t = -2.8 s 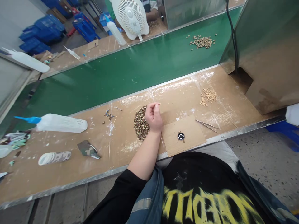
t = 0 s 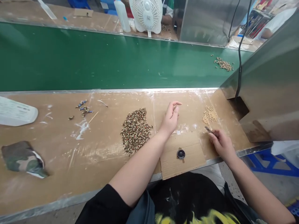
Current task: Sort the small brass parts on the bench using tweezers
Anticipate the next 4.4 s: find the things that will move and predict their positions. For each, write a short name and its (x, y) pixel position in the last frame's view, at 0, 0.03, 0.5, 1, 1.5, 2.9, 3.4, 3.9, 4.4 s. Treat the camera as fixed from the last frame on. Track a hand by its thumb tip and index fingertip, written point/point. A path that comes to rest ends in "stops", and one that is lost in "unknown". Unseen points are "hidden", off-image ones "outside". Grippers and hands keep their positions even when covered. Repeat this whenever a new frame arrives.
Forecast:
metal tweezers: (210, 131) (212, 131) (219, 132) (227, 117) (222, 114) (207, 105) stops
left hand: (178, 107)/(181, 105) (178, 107)/(181, 106) (178, 109)/(182, 108) (178, 108)/(181, 107) (187, 113)/(187, 118) (185, 111)/(182, 119) stops
right hand: (210, 134)/(210, 134) (212, 132)/(211, 131) (214, 133)/(214, 132) (217, 117)/(218, 116) (208, 115)/(210, 114) (192, 110)/(192, 110) (191, 112)/(193, 110) (192, 110)/(192, 111) (192, 110)/(192, 110)

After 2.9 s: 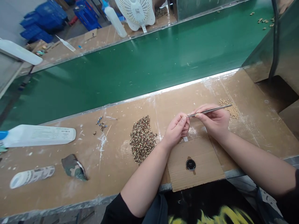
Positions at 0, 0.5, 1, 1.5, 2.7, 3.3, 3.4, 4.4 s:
metal tweezers: (211, 110) (212, 112) (211, 110) (210, 110) (204, 108) (201, 108) (200, 107) (198, 108)
right hand: (194, 115)/(196, 114) (194, 117)/(196, 114) (195, 114)/(195, 115) (194, 114)/(195, 114) (193, 111)/(193, 113) (192, 110)/(191, 111) (192, 110)/(191, 111) (192, 109)/(194, 112)

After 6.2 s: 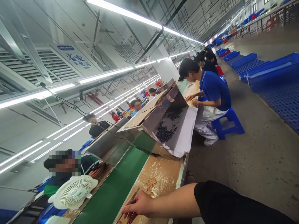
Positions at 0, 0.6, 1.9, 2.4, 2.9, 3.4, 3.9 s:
metal tweezers: (128, 203) (133, 206) (128, 207) (128, 206) (128, 206) (129, 203) outside
right hand: (120, 213)/(122, 215) (123, 216)/(131, 218) (122, 215)/(131, 215) (122, 214)/(129, 216) (122, 214)/(130, 216) (123, 211)/(131, 212) outside

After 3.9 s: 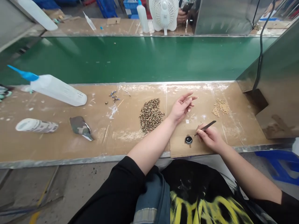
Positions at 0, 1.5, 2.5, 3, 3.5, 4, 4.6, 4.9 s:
metal tweezers: (206, 127) (208, 139) (216, 97) (211, 97) (210, 98) (211, 98) (212, 100) (214, 98)
small brass part: hidden hidden (195, 101) (196, 101) (200, 101) (198, 102) (200, 103) (204, 103)
left hand: (193, 99)/(193, 92) (196, 100)/(195, 98) (193, 99)/(190, 101) (192, 101)/(189, 101) (193, 102)/(190, 102) (194, 103)/(192, 102) (195, 103)/(193, 102) (200, 106)/(197, 104)
right hand: (198, 130)/(198, 136) (198, 139)/(195, 144) (211, 94)/(206, 102) (208, 96)/(201, 103) (208, 96)/(201, 103) (208, 96)/(202, 104) (209, 96)/(203, 104) (212, 93)/(205, 101)

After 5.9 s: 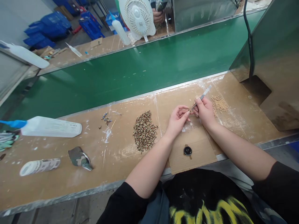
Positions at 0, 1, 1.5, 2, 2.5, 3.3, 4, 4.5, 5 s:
metal tweezers: (200, 99) (200, 99) (200, 99) (203, 94) (201, 97) (197, 99) (196, 101) (241, 86) (232, 90)
small brass part: (190, 110) (189, 111) (188, 111) (178, 102) (180, 103) stops
small brass part: hidden hidden hidden hidden hidden (182, 110) (184, 112) (185, 105) (189, 107)
left hand: (192, 111)/(188, 109) (191, 112)/(185, 109) (191, 112)/(183, 108) (178, 107)/(177, 99) (158, 121)/(156, 121) (183, 113)/(178, 112) (182, 111)/(176, 110) (182, 107)/(182, 103) (185, 107)/(186, 107)
right hand: (196, 96)/(198, 106) (194, 97)/(196, 106) (194, 99)/(194, 107) (199, 93)/(195, 103) (197, 93)/(191, 103) (192, 97)/(190, 105) (189, 101)/(191, 106) (230, 85)/(229, 90) (221, 91)/(221, 93)

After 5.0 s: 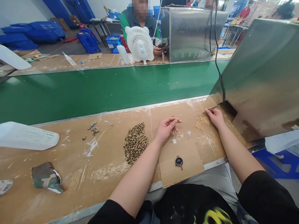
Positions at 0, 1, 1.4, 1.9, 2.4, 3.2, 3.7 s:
metal tweezers: (213, 109) (188, 117) (190, 119) (190, 119) (190, 119) (192, 116) (191, 149)
left hand: (178, 120)/(178, 121) (179, 122)/(176, 128) (177, 121)/(176, 126) (177, 121)/(176, 127) (177, 121)/(176, 127) (176, 123)/(179, 123) (176, 123)/(180, 122)
right hand: (204, 109)/(205, 111) (180, 119)/(181, 123) (181, 120)/(181, 124) (181, 120)/(181, 126) (181, 120)/(180, 125) (186, 117)/(184, 123) (183, 154)/(185, 160)

